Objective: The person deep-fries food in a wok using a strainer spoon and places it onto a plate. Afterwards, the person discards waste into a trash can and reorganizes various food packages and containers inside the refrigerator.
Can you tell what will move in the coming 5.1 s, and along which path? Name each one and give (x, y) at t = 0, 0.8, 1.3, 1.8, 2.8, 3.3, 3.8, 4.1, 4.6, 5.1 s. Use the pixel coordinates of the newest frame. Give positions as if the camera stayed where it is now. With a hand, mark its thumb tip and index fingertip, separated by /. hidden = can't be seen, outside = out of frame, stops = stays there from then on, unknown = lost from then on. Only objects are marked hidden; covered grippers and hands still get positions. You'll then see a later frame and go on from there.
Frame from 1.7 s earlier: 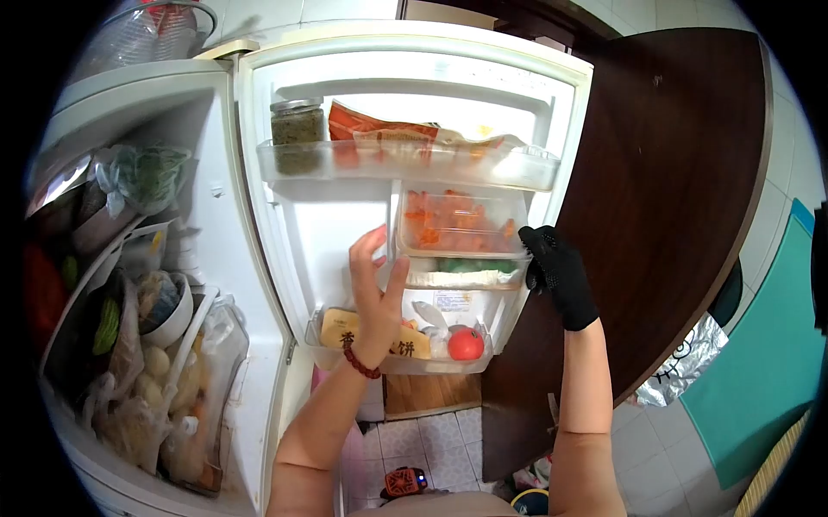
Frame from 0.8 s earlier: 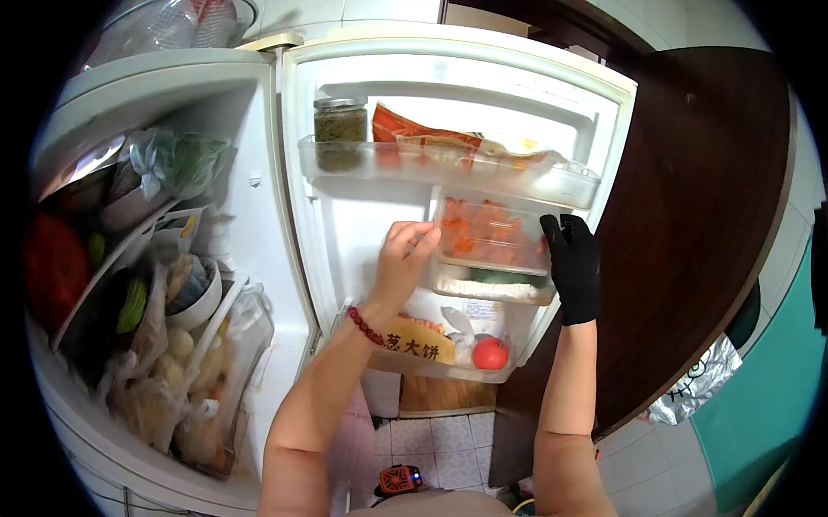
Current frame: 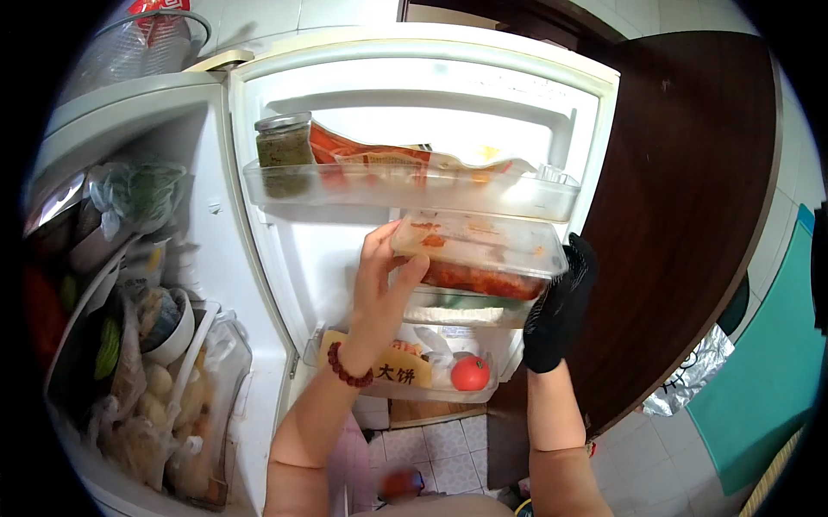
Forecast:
clear lidded container of red food: (479, 255) (366, 342) (348, 345) (374, 326) (460, 243) (455, 212) stops
green food packet: (468, 301) (465, 234) (539, 217) (511, 151) (496, 138) stops
clear refrigerator crisper drawer: (213, 414) (213, 414) (213, 414) (213, 414) (213, 414) (213, 414) (213, 414) (217, 410) (237, 415) (277, 427)
left hand: (421, 258)/(410, 224) (300, 386)/(325, 356) (283, 398)/(307, 365) (318, 380)/(340, 342) (426, 263)/(416, 243) (380, 412)/(358, 380) (256, 440)/(240, 426) (228, 439)/(229, 433) (229, 426)/(232, 424) (277, 444)/(280, 444)
right hand: (567, 265)/(563, 240) (460, 247)/(498, 236) (544, 236)/(552, 211) (509, 101)/(492, 84) (525, 289)/(537, 269) (390, 417)/(397, 392) (353, 408)/(353, 388) (365, 405)/(362, 386) (369, 389)/(367, 368) (383, 387)/(378, 366)

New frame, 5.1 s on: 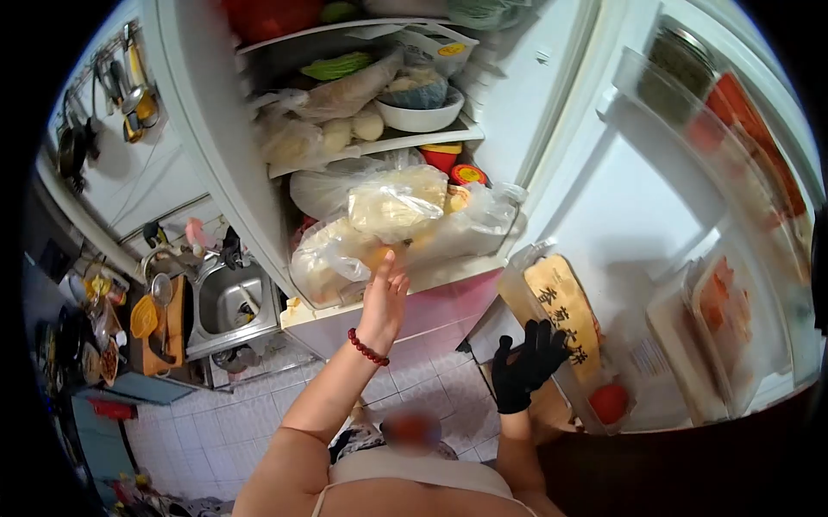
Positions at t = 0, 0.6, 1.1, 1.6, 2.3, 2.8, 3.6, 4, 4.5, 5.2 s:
knotted plastic bag of pale food: (330, 258) (330, 258) (330, 250) (347, 164) (416, 277) (609, 366) (612, 332) (611, 334) (622, 330) (621, 334)
left hand: (388, 256)/(392, 261) (333, 365)/(359, 354) (270, 326)/(289, 319) (270, 302)/(288, 296) (305, 344)/(324, 345) (349, 359)/(368, 361) (363, 356)/(382, 358) (354, 355)/(373, 357) (328, 341)/(348, 342) (305, 333)/(327, 333)
right hand: (509, 340)/(531, 324) (393, 289)/(408, 264) (314, 234)/(337, 235) (362, 154)/(359, 122) (474, 235)/(447, 237) (662, 387)/(653, 371) (604, 341)/(621, 338) (617, 341)/(631, 333) (626, 343)/(636, 352) (621, 341)/(634, 350)

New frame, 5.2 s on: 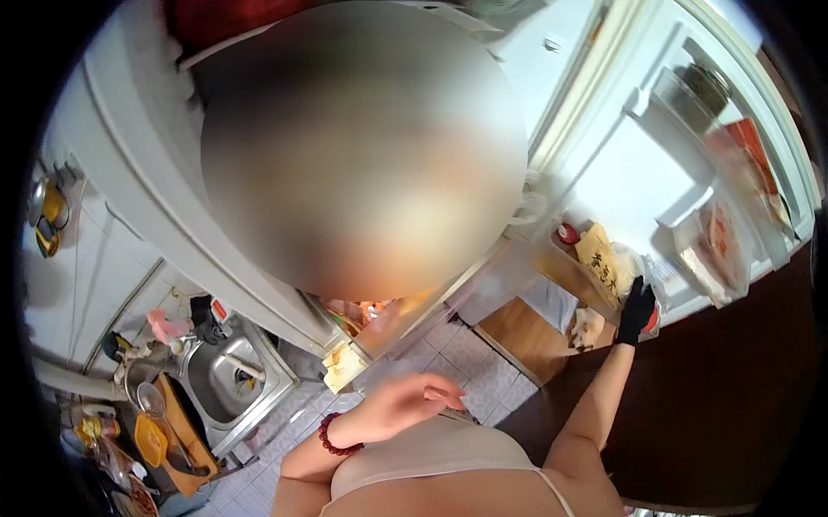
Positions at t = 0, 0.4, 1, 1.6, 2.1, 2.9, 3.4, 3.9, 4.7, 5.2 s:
knotted plastic bag of pale food: (627, 271) (628, 279) (628, 279) (628, 279) (628, 279) (628, 279) (636, 275) (644, 271) (485, 304) (405, 315)
pink freezer door: (414, 330) (414, 330) (368, 376) (513, 397) (555, 312) stops
freezer drawer with silver handle: hidden hidden hidden hidden (438, 285) (441, 311) (442, 327) (438, 339) (445, 327) (444, 325)
left hand: (441, 406)/(459, 393) (325, 408)/(339, 411) (343, 405)/(326, 374) (483, 464)/(492, 455) (379, 287)/(380, 280) (440, 336)/(434, 333) (461, 362)/(457, 360) (463, 365)/(457, 364) stops
right hand: (631, 278)/(639, 280) (591, 313)/(623, 310) (419, 441)/(405, 433) (526, 471)/(518, 459) (521, 396)/(527, 388) (446, 371)/(443, 359) (567, 356)/(561, 348) (661, 287)/(660, 279) (391, 314)/(393, 299) (645, 286)/(651, 287)

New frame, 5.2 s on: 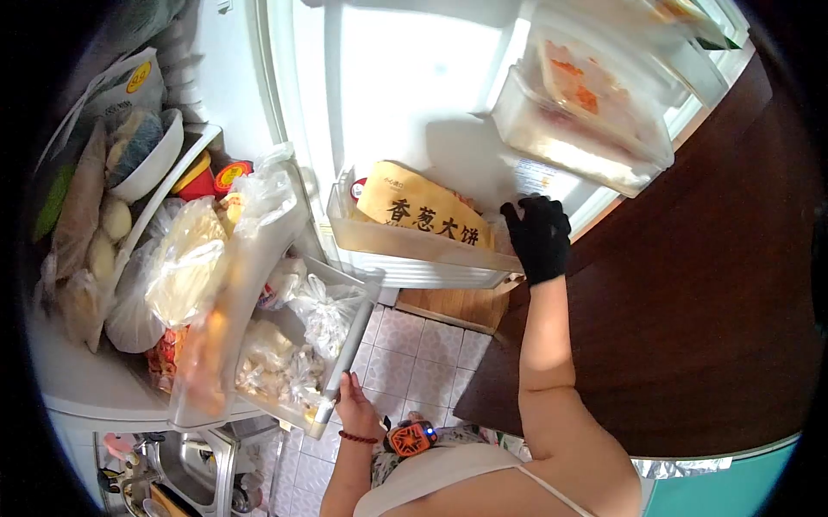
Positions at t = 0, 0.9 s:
small knotted plastic bag of food: (502, 230) (526, 207)
right hand: (510, 206)/(521, 204) (552, 183)/(544, 165)

